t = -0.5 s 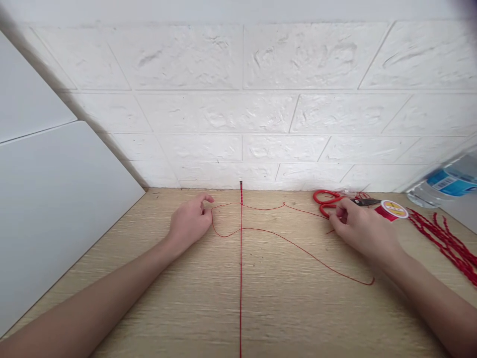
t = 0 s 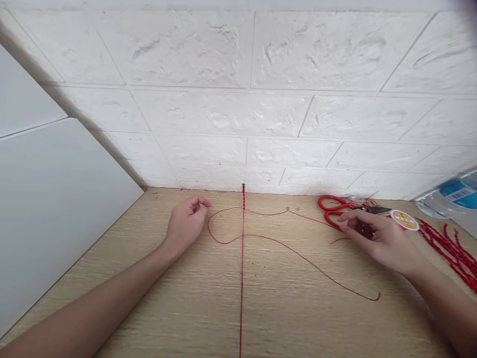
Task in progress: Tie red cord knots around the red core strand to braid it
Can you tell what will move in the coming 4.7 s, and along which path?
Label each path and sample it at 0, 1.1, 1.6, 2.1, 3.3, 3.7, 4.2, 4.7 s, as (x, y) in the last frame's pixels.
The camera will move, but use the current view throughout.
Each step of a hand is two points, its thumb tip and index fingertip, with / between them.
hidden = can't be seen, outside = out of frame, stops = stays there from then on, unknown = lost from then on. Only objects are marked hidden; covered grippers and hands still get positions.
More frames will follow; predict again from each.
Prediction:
left hand: (205, 207)/(208, 208) (206, 211)/(209, 212) (209, 211)/(212, 211) (211, 210)/(213, 209) (214, 213)/(218, 213) (229, 226)/(232, 227) (234, 230)/(239, 229) (237, 235)/(234, 237)

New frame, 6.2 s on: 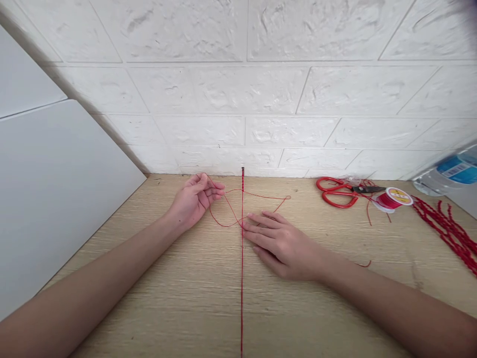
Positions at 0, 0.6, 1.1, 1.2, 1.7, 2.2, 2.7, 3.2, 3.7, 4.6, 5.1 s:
left hand: (211, 174)/(208, 183) (228, 207)/(227, 205) (231, 209)/(227, 213) (227, 201)/(225, 204) (214, 186)/(211, 182) (234, 214)/(238, 213) (227, 201)/(229, 189) (231, 204)/(229, 189) (232, 209)/(237, 189) (234, 210)/(229, 210) (235, 212)/(231, 211)
right hand: (258, 250)/(240, 237) (259, 250)/(241, 236) (259, 250)/(241, 236) (259, 250)/(241, 237) (260, 248)/(242, 234) (263, 236)/(256, 218) (265, 233)/(258, 209) (271, 224)/(273, 208) (261, 235)/(255, 209) (266, 231)/(255, 213) (262, 236)/(249, 214)

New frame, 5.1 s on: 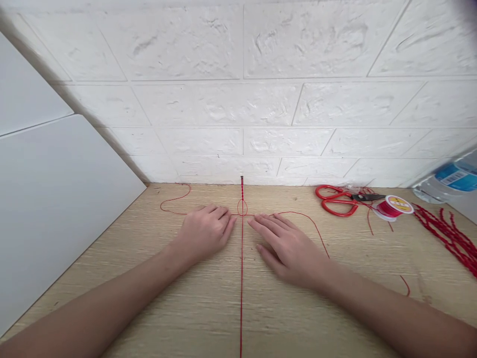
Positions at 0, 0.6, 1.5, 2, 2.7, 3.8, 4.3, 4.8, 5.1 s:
left hand: (234, 221)/(231, 220) (236, 225)/(240, 219) (237, 224)/(238, 219) (236, 222)/(239, 216) (233, 218)/(230, 212) (235, 208)/(238, 191) (237, 202)/(238, 205) (235, 200)/(233, 204) (238, 202)/(239, 203)
right hand: (263, 247)/(249, 223) (262, 246)/(249, 229) (260, 249)/(247, 230) (261, 250)/(247, 228) (260, 244)/(251, 222) (261, 221)/(256, 201) (247, 205)/(248, 205) (250, 202)/(249, 203) (246, 205)/(245, 200)

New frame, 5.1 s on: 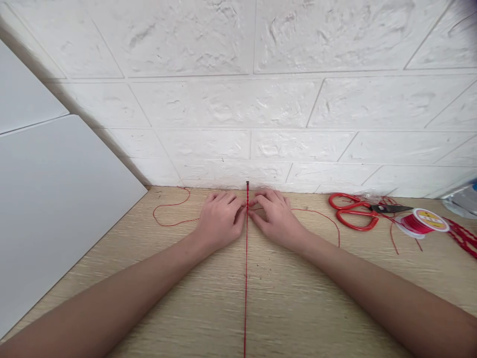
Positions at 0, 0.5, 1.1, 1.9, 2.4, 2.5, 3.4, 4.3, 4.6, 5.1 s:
thin red knotting cord: (248, 208) (248, 208) (248, 208) (248, 208) (248, 210) (248, 209) (248, 211) (250, 216) (255, 215) (262, 220)
left hand: (244, 210)/(245, 210) (244, 208)/(243, 211) (243, 209)/(240, 215) (242, 209)/(238, 218) (246, 214)/(234, 232) (247, 222)/(238, 235) (236, 218)/(251, 211) (242, 222)/(256, 209) (244, 213)/(253, 208) (243, 206)/(245, 217)
right hand: (252, 212)/(251, 207) (253, 209)/(254, 210) (254, 210)/(256, 217) (257, 208)/(258, 216) (256, 207)/(261, 217) (255, 208)/(262, 221) (253, 227)/(255, 228) (252, 231)/(254, 227) (267, 216)/(266, 211) (326, 224)/(321, 232)

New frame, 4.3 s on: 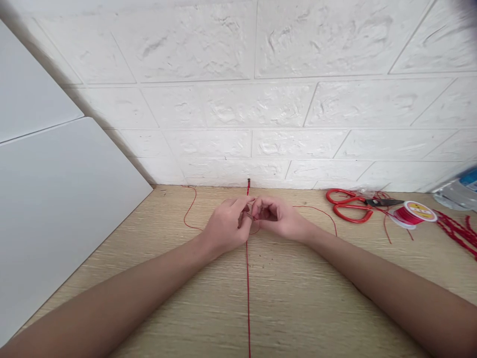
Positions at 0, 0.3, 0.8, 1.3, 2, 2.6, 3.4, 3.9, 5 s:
thin red knotting cord: (252, 210) (257, 208) (263, 212) (262, 211) (260, 210) (257, 210) stops
left hand: (244, 216)/(257, 203) (246, 207)/(254, 203) (246, 200)/(247, 211) (246, 199)/(246, 211) (246, 198)/(240, 216) (246, 198)/(240, 216) (246, 200)/(241, 215) (247, 201)/(241, 216) (245, 213)/(250, 219)
right hand: (254, 224)/(256, 220) (268, 207)/(267, 203) (319, 208)/(316, 217) unknown

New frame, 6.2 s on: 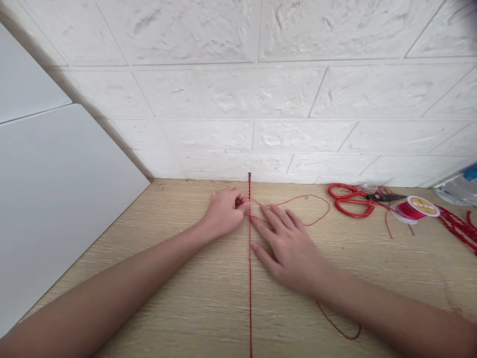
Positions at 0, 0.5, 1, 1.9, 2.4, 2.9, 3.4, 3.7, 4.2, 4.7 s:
left hand: (248, 204)/(245, 208) (236, 180)/(234, 186) (225, 168)/(221, 171) (163, 141)/(153, 140) (241, 217)/(239, 210) (226, 203)/(223, 207) (236, 210)/(234, 211) (229, 204)/(228, 208) (230, 201)/(227, 199) (237, 210)/(234, 211)

